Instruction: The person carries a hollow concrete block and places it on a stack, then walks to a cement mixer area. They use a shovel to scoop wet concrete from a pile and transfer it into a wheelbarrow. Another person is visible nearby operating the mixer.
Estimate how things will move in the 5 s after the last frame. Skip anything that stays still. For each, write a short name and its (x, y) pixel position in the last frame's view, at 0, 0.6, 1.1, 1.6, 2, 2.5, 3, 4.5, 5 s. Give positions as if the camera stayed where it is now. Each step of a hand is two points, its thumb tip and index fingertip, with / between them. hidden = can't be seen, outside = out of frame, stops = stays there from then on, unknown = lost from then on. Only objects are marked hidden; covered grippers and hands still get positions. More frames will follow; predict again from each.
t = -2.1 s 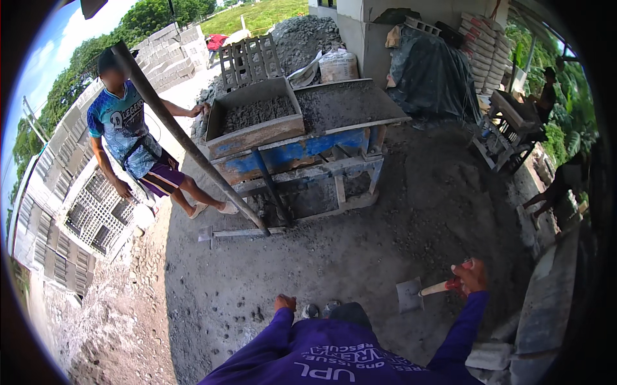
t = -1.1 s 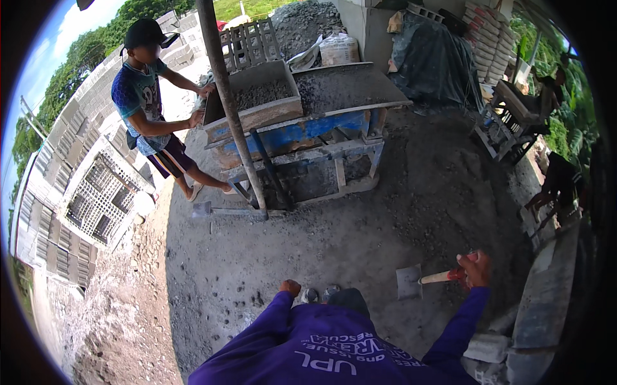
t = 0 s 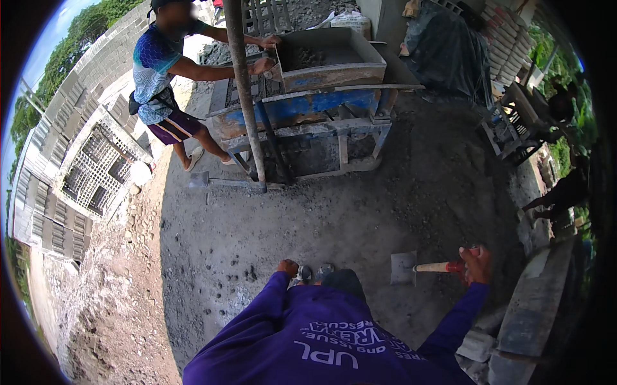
right hand: (464, 251)/(470, 253) (467, 249)/(473, 252) (466, 246)/(473, 249) (467, 245)/(473, 249) (468, 245)/(473, 250) (468, 244)/(474, 249) (470, 244)/(475, 249) (473, 241)/(477, 248) (472, 236)/(475, 242)

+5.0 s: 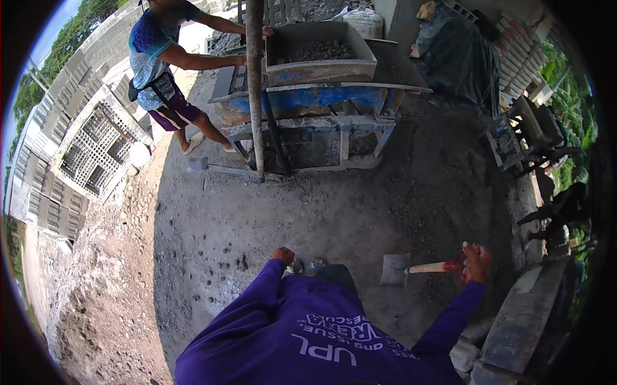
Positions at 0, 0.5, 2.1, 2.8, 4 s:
shovel with wooden shaft and red D-grip: (424, 269) (414, 270) (418, 224) (433, 233) (458, 241)
left hand: (290, 253)/(291, 253) (289, 260)/(287, 260) (271, 294)/(275, 297) (294, 271)/(296, 276) (338, 207)/(335, 215)
right hand: (467, 244)/(470, 250) (463, 223)/(465, 232) (428, 176)/(437, 174) (462, 171)/(466, 176) (503, 218)/(506, 224)

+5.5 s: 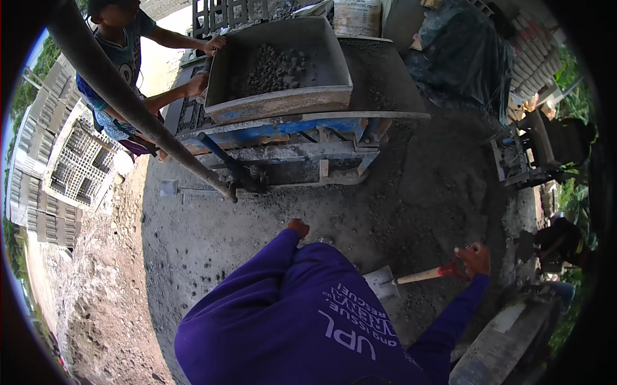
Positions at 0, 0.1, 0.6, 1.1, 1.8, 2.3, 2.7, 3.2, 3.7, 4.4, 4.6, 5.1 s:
shovel with wooden shaft and red D-grip: (415, 277) (414, 277) (413, 275) (415, 270) (412, 310) (403, 321) (408, 318) (409, 316) (410, 316) (424, 316) (429, 311) (434, 284)
left hand: (306, 228)/(303, 228) (306, 228)/(303, 229) (307, 225)/(305, 226) (388, 122)/(382, 116) (367, 96)/(357, 93) (372, 92)/(356, 91) (371, 93)/(357, 90) (372, 94)/(358, 90) (369, 95)/(355, 90) (370, 96)/(353, 86) (368, 95)/(349, 83) (381, 64)/(370, 65)
right hand: (459, 251)/(468, 253) (459, 252)/(467, 254) (458, 250)/(467, 253) (449, 249)/(460, 250) (465, 324)/(464, 332) (460, 344)/(457, 350) (468, 332)/(464, 340) (469, 325)/(467, 335) (472, 326)/(469, 335) (479, 322)/(479, 330) (482, 316)/(483, 324) (481, 292)/(484, 299)

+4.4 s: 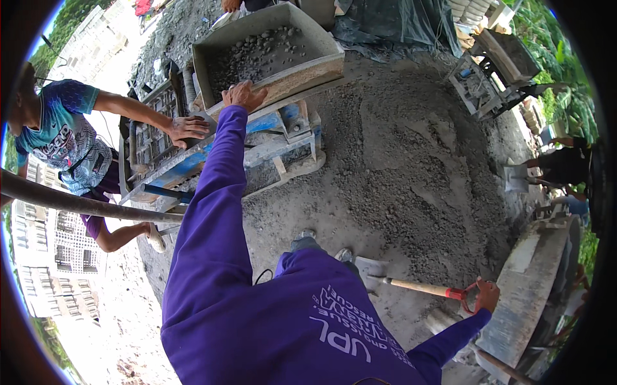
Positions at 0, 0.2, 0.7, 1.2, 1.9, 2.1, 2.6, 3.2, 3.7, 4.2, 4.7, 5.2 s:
shovel with wooden shaft and red D-grip: (415, 286) (419, 280) (411, 253) (397, 237) (386, 306) (340, 325) (351, 283) (374, 243) (362, 242) (384, 245) (478, 112) (366, 176)
left hand: (266, 90)/(250, 86) (263, 89)/(245, 86) (274, 50)/(266, 55) (286, 44)/(292, 38) (318, 145)/(322, 134) (325, 251)/(327, 245) (334, 308)/(327, 311) (368, 251)/(358, 256) (373, 219)/(369, 221) (395, 216)/(391, 218) (434, 51)/(434, 57) (361, 126)/(353, 128)
right hand: (481, 279)/(483, 286) (482, 271)/(485, 279) (468, 248)/(475, 255) (444, 246)/(449, 254) (406, 372)/(398, 378) outside (334, 344)/(326, 344) (365, 306)/(363, 306) (347, 315)/(345, 315) (382, 349)/(376, 345) (544, 266)/(544, 261) (387, 285)/(398, 284)

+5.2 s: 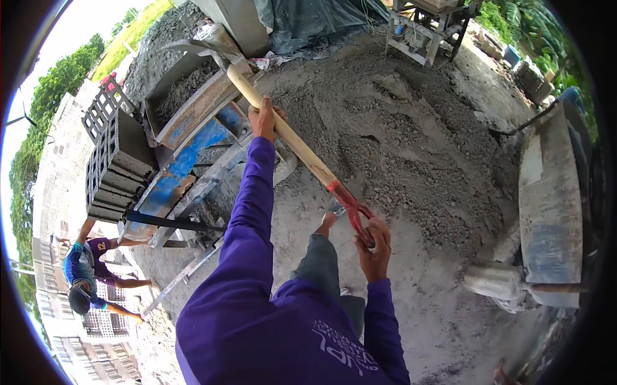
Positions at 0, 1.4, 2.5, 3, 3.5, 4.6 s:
shovel with wooden shaft and red D-grip: (278, 125) (397, 225) (371, 230) (375, 120) (288, 3) (389, 304)
left hand: (267, 92)/(266, 98) (390, 242)/(388, 244) (378, 210)/(376, 212) (369, 93)/(369, 100) (228, 19)/(233, 20) (383, 311)/(379, 314)
right hand: (357, 232)/(369, 226) (395, 283)/(390, 286) (377, 322)/(373, 322) (466, 250)/(461, 250) (465, 13)/(476, 11) (375, 381)/(372, 384)

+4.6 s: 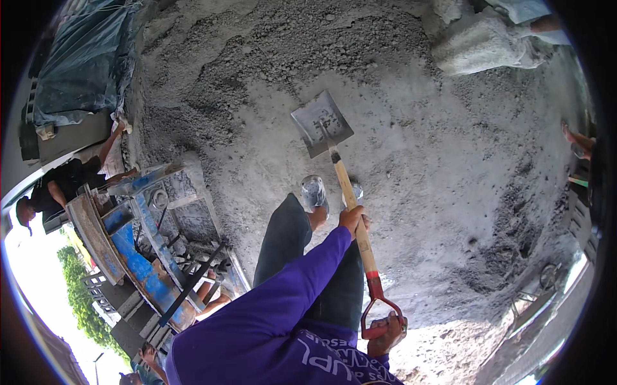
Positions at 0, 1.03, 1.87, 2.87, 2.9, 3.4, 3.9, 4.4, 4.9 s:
shovel with wooden shaft and red D-grip: (351, 202) (309, 91) (126, 154) (104, 165) (115, 150) (438, 179) (358, 98) (276, 109) (26, 148)
left hand: (362, 206)/(362, 210) (300, 65)/(304, 71) (97, 149)/(104, 150) (67, 176)/(72, 178) (76, 159)/(80, 163) (435, 160)/(435, 164) (353, 73)/(352, 77) (251, 80)/(254, 85) (41, 154)/(45, 150)
right hand: (395, 313)/(395, 318) (390, 181)/(388, 185) (292, 122)/(297, 127) (277, 87)/(271, 90) (314, 86)/(307, 85) (508, 283)/(502, 281) (421, 206)/(418, 211) (448, 217)/(442, 218) unknown

